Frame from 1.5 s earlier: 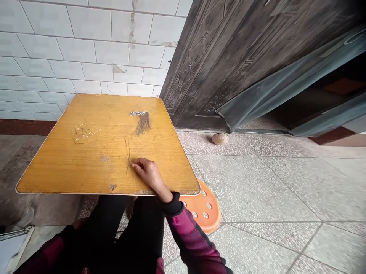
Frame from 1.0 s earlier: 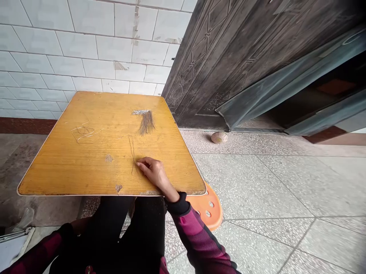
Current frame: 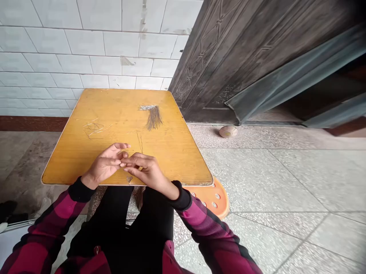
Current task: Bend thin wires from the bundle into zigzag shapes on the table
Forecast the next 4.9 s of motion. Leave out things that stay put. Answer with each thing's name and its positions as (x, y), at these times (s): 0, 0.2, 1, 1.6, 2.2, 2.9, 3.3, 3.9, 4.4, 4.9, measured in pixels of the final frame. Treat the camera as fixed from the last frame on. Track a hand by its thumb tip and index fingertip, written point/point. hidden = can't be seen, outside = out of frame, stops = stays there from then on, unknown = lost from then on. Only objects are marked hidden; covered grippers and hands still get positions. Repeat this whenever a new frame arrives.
left hand: (120, 163)/(124, 149) (124, 159)/(128, 145) (131, 145)/(128, 135) (131, 147)/(131, 137) (131, 142)/(127, 135) (132, 147)/(133, 139) (100, 126)/(100, 120) (85, 128)/(89, 126) (86, 128)/(86, 131) (92, 118)/(91, 119)
right hand: (125, 170)/(121, 166) (127, 162)/(123, 161) (134, 147)/(134, 145) (136, 148)/(134, 149) (136, 141)/(136, 139) (137, 148)/(136, 148) (176, 124)/(173, 121) (186, 124)/(183, 122) (178, 128)/(179, 121) (176, 125)/(177, 121)

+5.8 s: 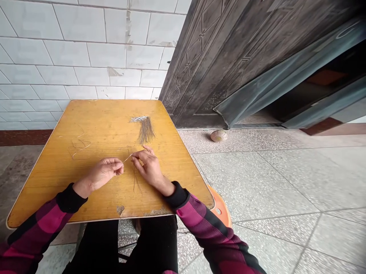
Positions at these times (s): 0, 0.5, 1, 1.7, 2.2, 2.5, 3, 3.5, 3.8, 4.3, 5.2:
left hand: (122, 165)/(120, 168) (123, 160)/(125, 166) (127, 167)/(123, 174) (121, 164)/(122, 170) (127, 169)/(125, 173) (124, 167)/(122, 169) (122, 166)/(119, 169) (115, 163)/(113, 165) (112, 161)/(110, 164) (114, 163)/(113, 164) (109, 162)/(106, 162)
right hand: (134, 158)/(132, 160) (132, 163)/(131, 165) (129, 164)/(125, 164) (138, 157)/(133, 158) (129, 168)/(119, 161) (128, 165)/(125, 161) (130, 164)/(127, 167) (133, 163)/(131, 163) (139, 162)/(135, 163) (130, 166)/(128, 163) (138, 160)/(131, 160)

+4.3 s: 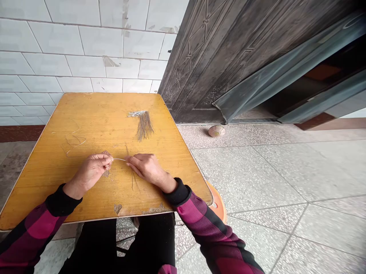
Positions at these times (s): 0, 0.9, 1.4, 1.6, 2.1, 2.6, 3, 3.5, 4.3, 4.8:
thin silver wire: (121, 159) (120, 157) (116, 152) (115, 152) (106, 150) (128, 178) (127, 181) (124, 187) (124, 181) (131, 177)
left hand: (110, 161)/(110, 162) (105, 160)/(102, 160) (94, 152)/(87, 154) (91, 151)/(83, 152) (80, 149)/(75, 148) (113, 161)/(109, 165) (115, 159)/(111, 166) (112, 162)/(107, 168) (114, 160)/(113, 165) (112, 161)/(110, 164)
right hand: (128, 164)/(126, 160) (136, 157)/(129, 157) (140, 156)/(134, 156) (140, 156)/(136, 157) (146, 152)/(143, 155) (119, 171)/(122, 175) (118, 171)/(123, 175) (116, 177)/(111, 172) (119, 168)/(118, 164) (125, 158)/(125, 159)

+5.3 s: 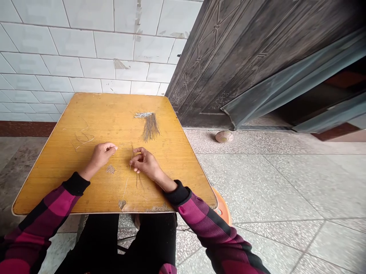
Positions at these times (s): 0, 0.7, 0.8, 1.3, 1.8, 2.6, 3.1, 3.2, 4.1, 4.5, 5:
thin silver wire: (130, 167) (135, 158) (134, 158) (134, 158) (134, 158) hidden hidden hidden hidden hidden hidden
thin silver wire: hidden hidden hidden hidden (87, 140) (128, 152) (139, 168) (137, 167) (130, 161) (127, 155) (127, 155)
right hand: (129, 162)/(134, 153) (135, 155)/(135, 152) (135, 156)/(135, 153) (136, 156)/(137, 154) (135, 157)/(135, 156) (137, 149)/(131, 148) (143, 146)/(140, 147) (141, 150)/(136, 152) (137, 150)/(137, 153) (134, 163)/(129, 157) (138, 159)/(128, 154)

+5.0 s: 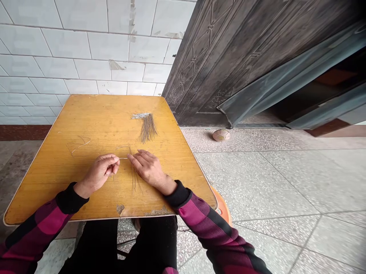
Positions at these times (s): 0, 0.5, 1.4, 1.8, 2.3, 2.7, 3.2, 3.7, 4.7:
thin silver wire: (124, 158) (124, 156) (126, 153) (124, 147) (127, 146) (126, 147) (128, 149) (139, 150) (130, 148)
left hand: (118, 158)/(119, 165) (117, 157)/(116, 163) (114, 155)/(109, 162) (104, 149)/(102, 154) (100, 146)/(100, 150) (106, 150)/(106, 154) (110, 152)/(111, 158) (116, 161)/(115, 169) (108, 151)/(108, 154)
right hand: (135, 162)/(126, 157) (138, 160)/(130, 155) (144, 155)/(137, 152) (151, 149)/(144, 148) (160, 140)/(157, 139) (146, 155)/(141, 151) (142, 150)/(138, 149) (144, 148)/(144, 146) (155, 151)/(157, 151)

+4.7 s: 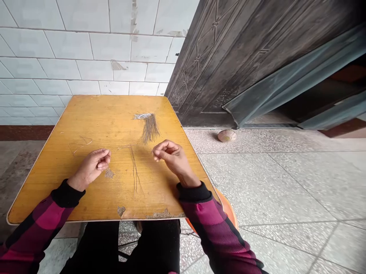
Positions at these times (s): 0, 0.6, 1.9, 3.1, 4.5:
thin silver wire: (132, 148) (130, 170) (131, 171) (139, 178) (143, 171)
left hand: (109, 152)/(109, 155) (119, 162)/(118, 169) (116, 171)/(115, 178) (122, 165)/(123, 162) (136, 179)/(136, 182)
right hand: (156, 152)/(159, 152) (129, 166)/(127, 170) (129, 166)/(127, 165) (133, 160)/(130, 159) (147, 143)/(146, 146)

